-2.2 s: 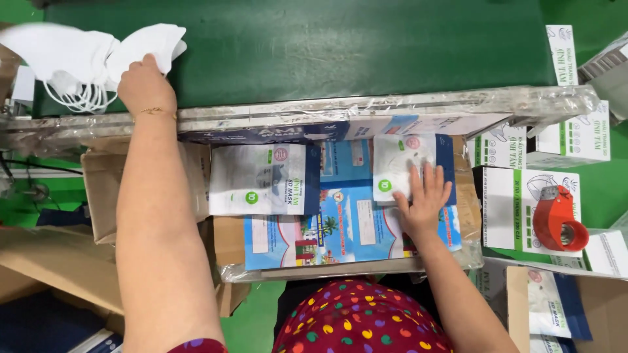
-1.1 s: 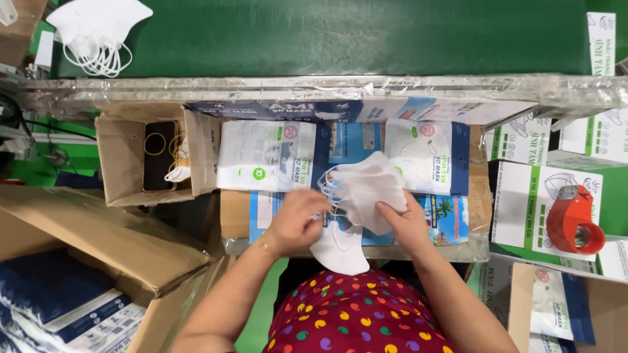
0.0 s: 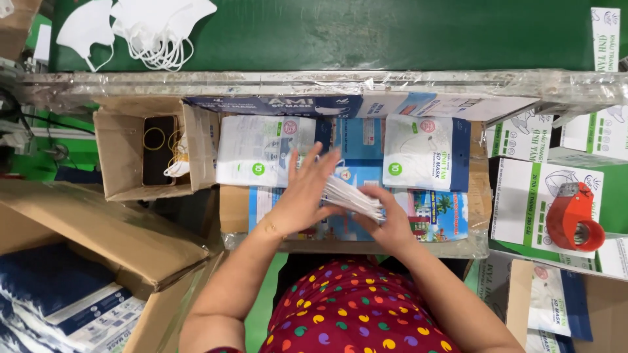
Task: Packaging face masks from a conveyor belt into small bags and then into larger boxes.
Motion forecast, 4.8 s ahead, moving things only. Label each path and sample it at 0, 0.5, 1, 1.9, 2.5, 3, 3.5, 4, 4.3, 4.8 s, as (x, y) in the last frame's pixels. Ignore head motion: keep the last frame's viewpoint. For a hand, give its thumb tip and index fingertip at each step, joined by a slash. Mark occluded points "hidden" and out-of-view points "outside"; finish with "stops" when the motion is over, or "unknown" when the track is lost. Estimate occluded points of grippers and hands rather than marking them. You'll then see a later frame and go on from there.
stack of white masks: (349, 197) (359, 209) (378, 185) (377, 188) (366, 200) hidden hidden hidden hidden hidden
stack of white masks: (162, 25) (162, 25) (162, 25) (162, 25) (162, 25) (162, 25) (162, 25) (173, 7) (290, 97) (350, 193)
white and navy mask bag: (273, 151) (273, 151) (275, 151) (323, 165) (340, 218) (350, 221) (430, 147) (437, 153) stops
left hand: (340, 208)/(335, 154) (350, 228)/(360, 188) (329, 166)/(322, 156) (351, 196)/(343, 194) (348, 180)/(346, 180) (357, 201)/(355, 196) (263, 79)/(246, 48) (166, 38)/(163, 32) (285, 134)/(283, 117) (348, 220)/(349, 169)
right hand: (354, 217)/(363, 187) (354, 219)/(352, 200) (375, 204)/(376, 191) (373, 182)/(378, 178) (366, 218)/(357, 211) (366, 207)/(364, 191) (455, 161)/(463, 147) (410, 174)/(434, 143) (396, 180)/(432, 141) (345, 216)/(366, 168)

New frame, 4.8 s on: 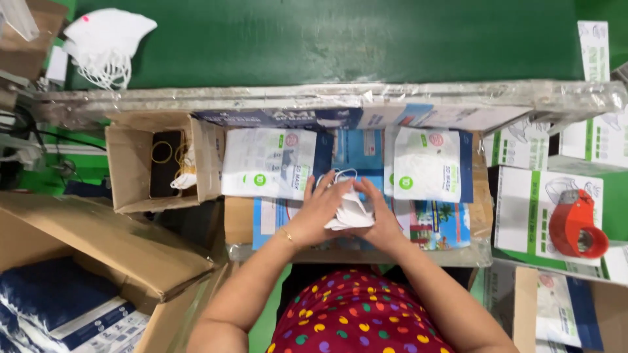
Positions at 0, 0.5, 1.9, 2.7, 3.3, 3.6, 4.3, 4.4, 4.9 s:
stack of white masks: (348, 204) (361, 205) (379, 191) (375, 196) hidden hidden hidden hidden hidden
white and navy mask bag: (277, 164) (277, 164) (333, 175) (355, 206) (344, 207) (343, 236) (437, 155) (429, 158) (434, 162)
left hand: (349, 232)/(349, 181) (350, 222)/(361, 186) (353, 202)/(346, 202) (353, 193)/(342, 170) (340, 173)/(338, 173) (359, 202)/(357, 195) (349, 180)/(344, 152) (361, 188)/(356, 162) (243, 82)/(221, 52)
right hand: (345, 227)/(365, 180) (351, 222)/(352, 200) (371, 187)/(376, 181) (365, 213)/(362, 203) (367, 217)/(365, 200) (361, 213)/(369, 186) (467, 158)/(461, 165) (466, 153)/(460, 158) (357, 236)/(354, 223)

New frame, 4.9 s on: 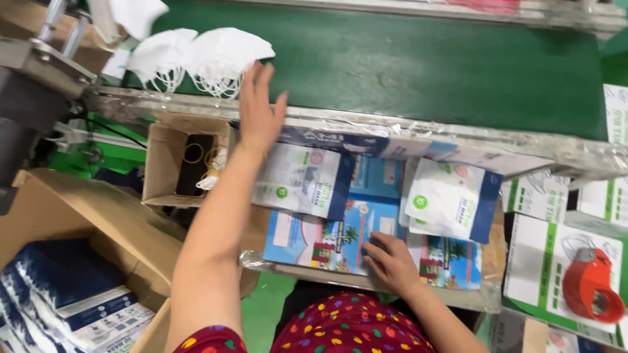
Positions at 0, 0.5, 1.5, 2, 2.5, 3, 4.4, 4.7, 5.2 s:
stack of white masks: (228, 59) (244, 33) (366, 231) (378, 243) (362, 250) (384, 215) hidden hidden hidden
white and navy mask bag: (302, 180) (302, 180) (302, 180) (298, 173) (296, 173) (344, 188) (375, 249) (454, 192) hidden
bunch of filled mask bags: hidden hidden hidden hidden hidden hidden hidden (457, 206) (448, 241)
left hand: (283, 96)/(269, 66) (240, 59)/(238, 52) (351, 248)/(367, 204) (345, 196)/(339, 177) (330, 180)/(326, 175) (357, 225)/(349, 222) (375, 227)/(372, 220) (423, 189)/(394, 158) (394, 246)/(409, 192)
right hand: (368, 258)/(367, 245) (373, 249)/(372, 241) (354, 251)/(368, 215) (393, 246)/(390, 235) (376, 259)/(366, 243) (377, 208)/(386, 205) (390, 248)/(391, 246) (473, 195)/(475, 189) (426, 277)/(472, 235)

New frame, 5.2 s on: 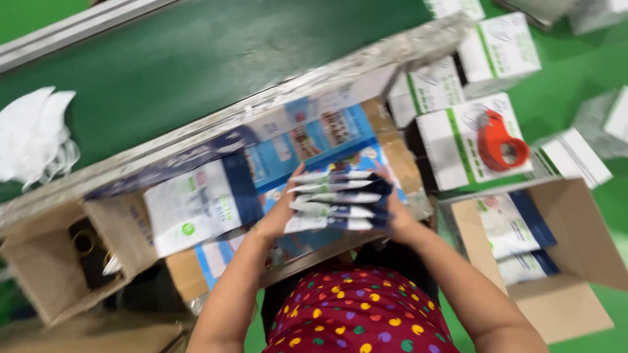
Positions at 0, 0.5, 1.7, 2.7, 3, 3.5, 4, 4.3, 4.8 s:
stack of white masks: (35, 135) (35, 135) (35, 135) (56, 93) (266, 191) (295, 203) (304, 218) (329, 197) (282, 234)
bunch of filled mask bags: (339, 200) (527, 246) hidden hidden hidden (495, 265) stops
white and navy mask bag: (201, 204) (201, 204) (201, 204) (201, 204) (201, 204) (201, 204) (201, 204) (195, 219) (218, 205)
left hand: (319, 220)/(301, 164) (366, 225)/(363, 188) (245, 181)/(229, 162) (64, 136)/(55, 128) (247, 215)/(251, 196) (291, 234)/(273, 184) (260, 220)/(251, 193) (244, 212)/(234, 193) (252, 212)/(245, 210)
right hand: (358, 230)/(369, 172) (546, 207)/(537, 207) (501, 174)/(521, 162) (286, 210)/(283, 202) (300, 199)/(287, 159) (298, 227)/(303, 174) (310, 229)/(299, 213) (333, 189)/(330, 186) (288, 237)/(275, 207)

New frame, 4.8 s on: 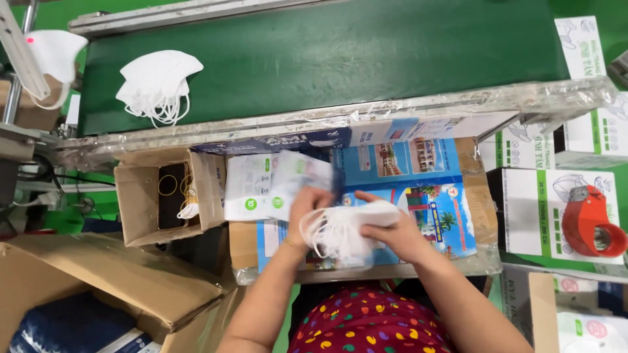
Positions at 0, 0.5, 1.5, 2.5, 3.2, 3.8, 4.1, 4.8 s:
stack of white masks: (348, 227) (366, 208) hidden hidden hidden hidden hidden hidden
stack of white masks: (159, 84) (159, 84) (159, 84) (177, 62) (354, 200) (354, 206) (350, 212) (419, 250)
white and navy mask bag: (304, 179) (343, 217) (340, 243) (416, 176) stops
white and navy mask bag: (255, 188) (255, 188) (255, 188) (255, 188) (255, 188) (255, 188) (255, 188) (269, 185)
left hand: (330, 197)/(324, 193) (340, 201)/(336, 190) (349, 222)/(348, 212) (195, 86)/(165, 73) (337, 230)/(327, 170) (333, 213)/(351, 185) (335, 218)/(335, 174) (308, 189)/(303, 174)
right hand: (360, 231)/(356, 199) (360, 227)/(355, 214) (363, 234)/(364, 200) (383, 218)/(390, 188) (371, 214)/(373, 194) (360, 232)/(372, 192) (366, 224)/(358, 204) (385, 232)/(378, 222)

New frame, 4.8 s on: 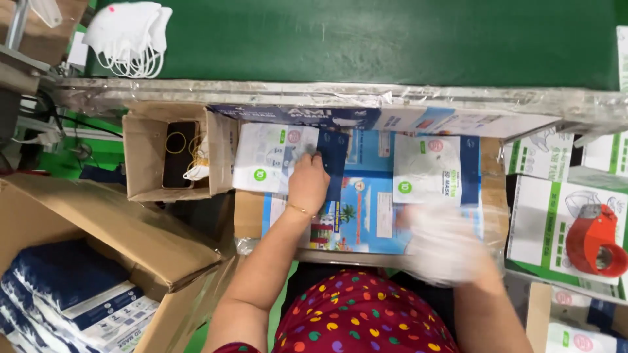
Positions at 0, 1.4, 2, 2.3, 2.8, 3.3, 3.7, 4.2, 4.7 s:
stack of white masks: (128, 37) (128, 37) (128, 37) (128, 37) (193, 31) (373, 178) (372, 195) (450, 248) (351, 232)
white and navy mask bag: (289, 160) (361, 230) (368, 236) (432, 164) (441, 163) stops
white and navy mask bag: hidden (293, 161) (293, 161) (293, 161) (293, 161) (293, 161) (293, 161) (291, 159) (308, 163)
left hand: (321, 170)/(318, 154) (362, 200)/(365, 198) (369, 216)/(368, 211) (295, 127)/(286, 112) (199, 56)/(198, 49) (350, 187)/(357, 177) (357, 218)/(372, 175) (344, 180)/(335, 165) (342, 166)/(335, 168)
right hand: (397, 222)/(392, 211) (373, 233)/(365, 227) (379, 217)/(375, 213) (462, 174)/(454, 184) (402, 196)/(418, 169) (386, 193)/(392, 167) (364, 219)/(382, 179) (402, 214)/(399, 203) (363, 238)/(361, 223)

